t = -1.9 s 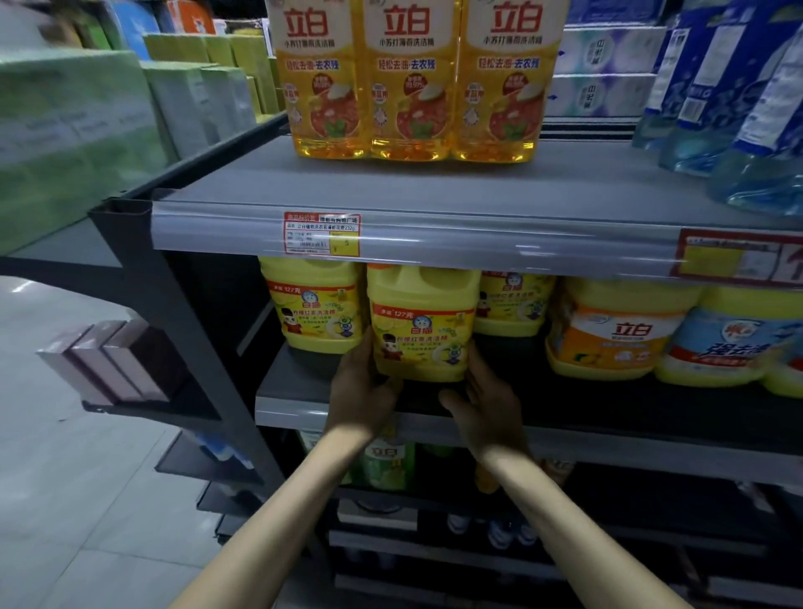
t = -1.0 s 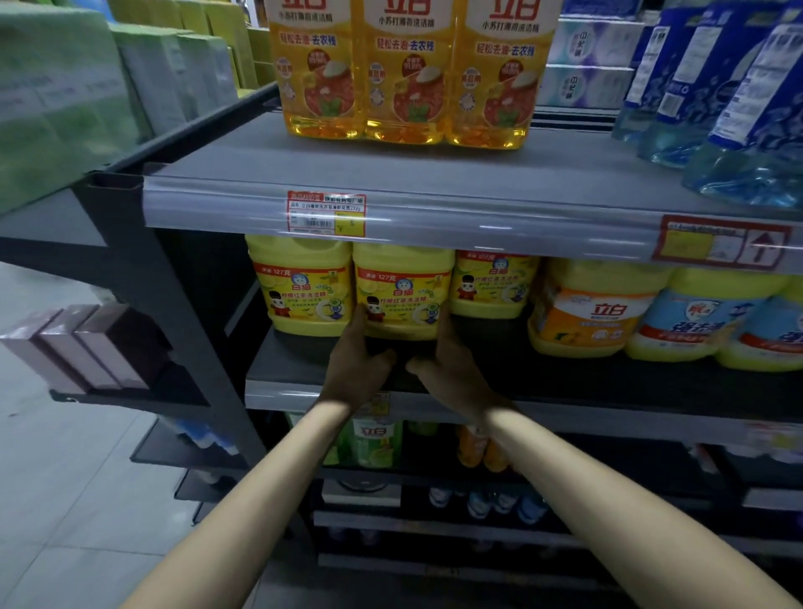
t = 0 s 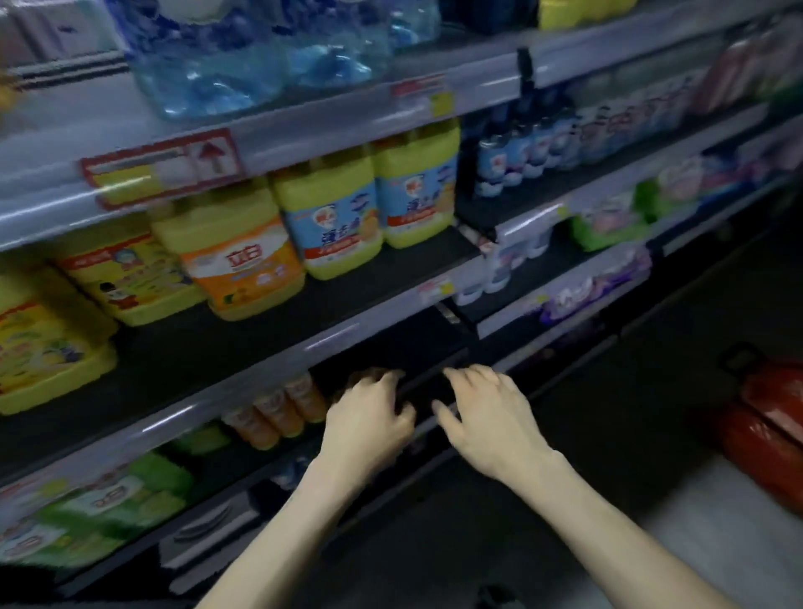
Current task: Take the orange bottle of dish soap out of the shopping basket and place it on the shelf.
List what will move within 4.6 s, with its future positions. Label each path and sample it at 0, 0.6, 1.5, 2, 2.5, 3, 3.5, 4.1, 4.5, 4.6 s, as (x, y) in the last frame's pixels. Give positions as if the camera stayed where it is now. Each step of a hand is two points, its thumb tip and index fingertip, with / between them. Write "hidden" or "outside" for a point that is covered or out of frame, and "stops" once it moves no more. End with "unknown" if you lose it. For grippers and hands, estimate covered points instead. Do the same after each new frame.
left hand: (411, 400)/(406, 369) (607, 408)/(597, 399) (770, 383)/(758, 381) outside outside outside outside outside outside outside
right hand: (436, 403)/(447, 375) (626, 418)/(635, 416) (793, 395)/(798, 405) outside outside outside outside outside outside outside

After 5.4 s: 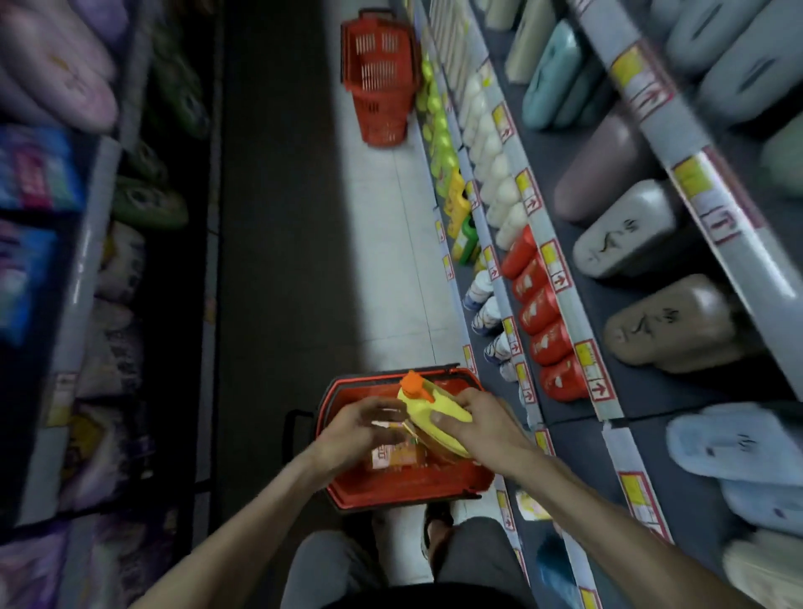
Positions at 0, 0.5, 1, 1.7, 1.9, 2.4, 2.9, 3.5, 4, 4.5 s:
yellow detergent jug with orange pump: (435, 418) (416, 391) (395, 328) (322, 372) (285, 384) outside hidden hidden hidden hidden
left hand: (399, 444)/(404, 412) (400, 437)/(397, 334) (385, 325)/(352, 249) (249, 356)/(264, 320) (164, 414)/(201, 352) outside unknown
right hand: (430, 411)/(444, 409) (384, 380)/(433, 371) (416, 210)/(445, 134) (291, 396)/(347, 312) (274, 404)/(310, 325) outside unknown

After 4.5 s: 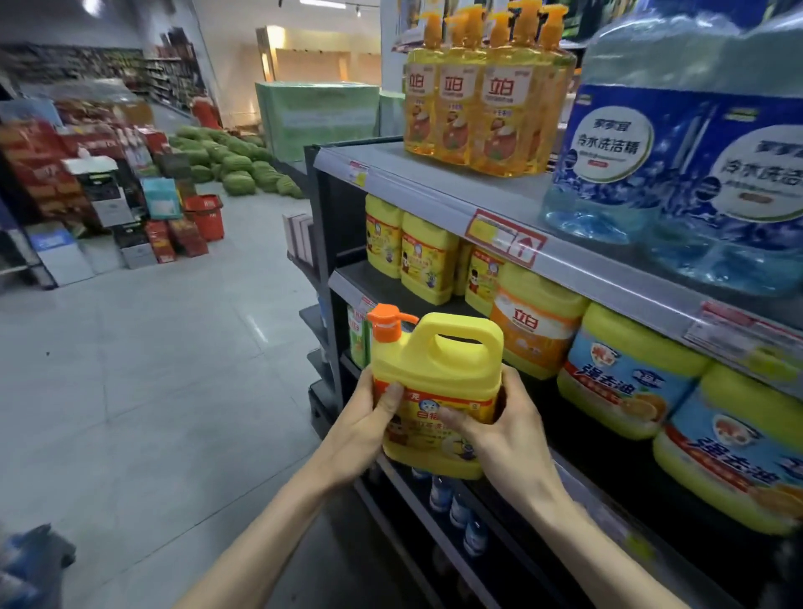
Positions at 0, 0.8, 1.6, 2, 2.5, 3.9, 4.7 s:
yellow detergent jug with orange pump: (434, 396) (453, 307) (471, 308) (475, 302) (479, 293) (482, 308) (482, 308)
left hand: (406, 377)/(400, 356) (401, 284)/(413, 264) (414, 314)/(429, 285) (423, 308)/(431, 278) (427, 298)/(442, 268) (407, 307)/(419, 291) outside
right hand: (436, 409)/(468, 361) (424, 301)/(455, 283) (419, 326)/(466, 316) (410, 312)/(465, 309) (437, 296)/(465, 286) (431, 315)/(454, 310) outside

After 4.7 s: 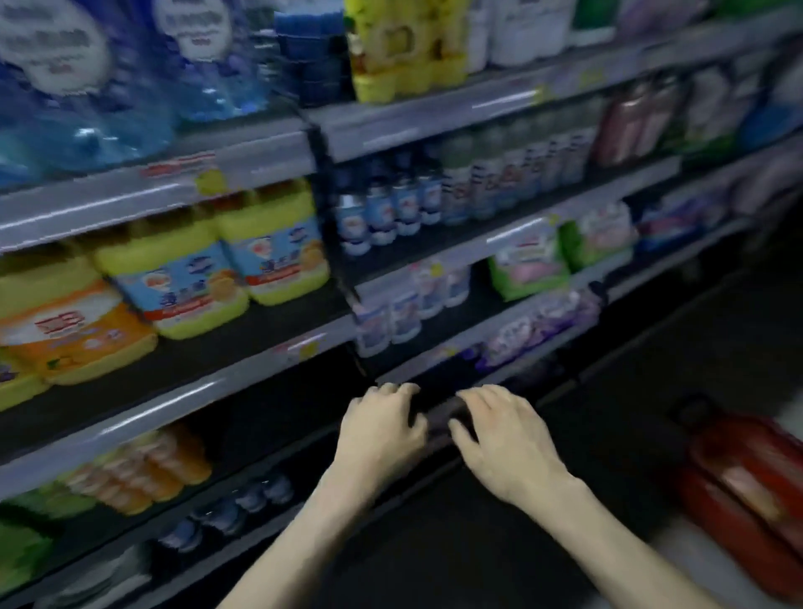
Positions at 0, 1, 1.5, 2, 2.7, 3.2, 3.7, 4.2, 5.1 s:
orange dish soap pump bottle: hidden (731, 504) (731, 504) (731, 504) (731, 504) (725, 507) (741, 509) outside outside
left hand: (423, 411)/(418, 385) (750, 419)/(738, 413) outside outside (730, 478)/(726, 471) (718, 494)/(700, 486) (734, 493)/(711, 478) outside/(778, 446) outside
right hand: (455, 423)/(465, 407) outside outside outside (772, 506)/(780, 513) (743, 513)/(754, 533) (755, 509)/(776, 546) outside outside

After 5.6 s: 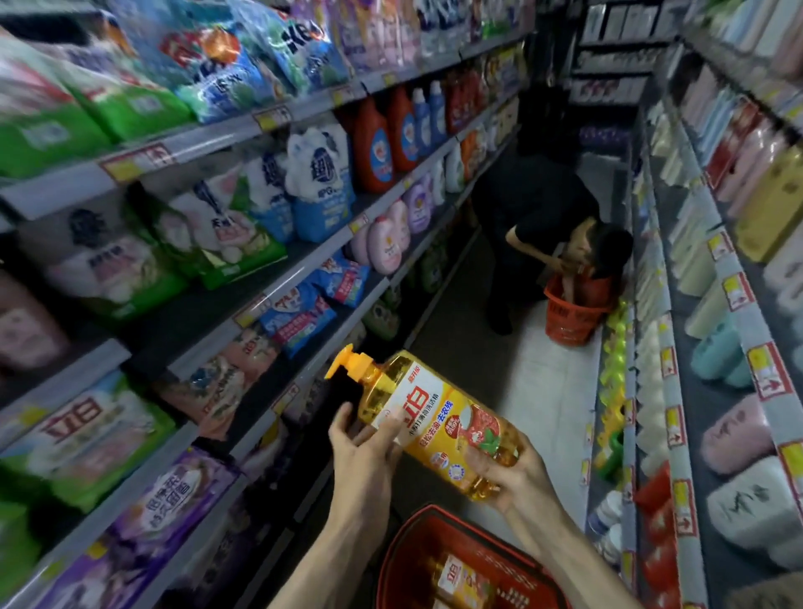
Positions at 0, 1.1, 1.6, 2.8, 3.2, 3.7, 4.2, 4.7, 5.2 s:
orange dish soap pump bottle: (437, 424) outside outside hidden hidden hidden hidden hidden hidden
left hand: (403, 411)/(361, 397) outside unknown
right hand: (457, 460)/(476, 428) outside unknown

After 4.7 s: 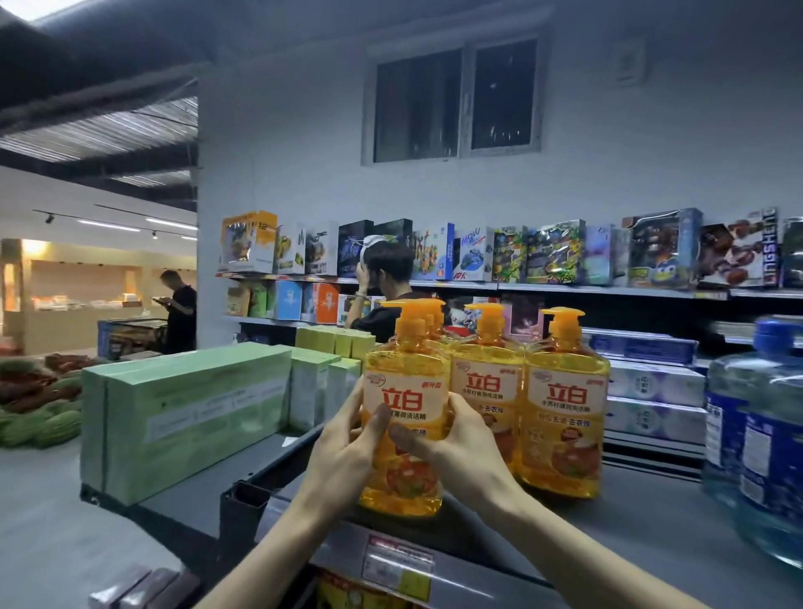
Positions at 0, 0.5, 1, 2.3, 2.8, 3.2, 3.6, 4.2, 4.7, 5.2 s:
orange dish soap pump bottle: (405, 423) (407, 423) (409, 405) (391, 387) (391, 387) hidden hidden hidden hidden hidden
left hand: (387, 405)/(378, 366) (397, 462)/(396, 430) (382, 441)/(388, 427) outside/(650, 553) unknown
right hand: (389, 427)/(413, 393) (396, 473)/(410, 443) (396, 453)/(420, 427) outside unknown

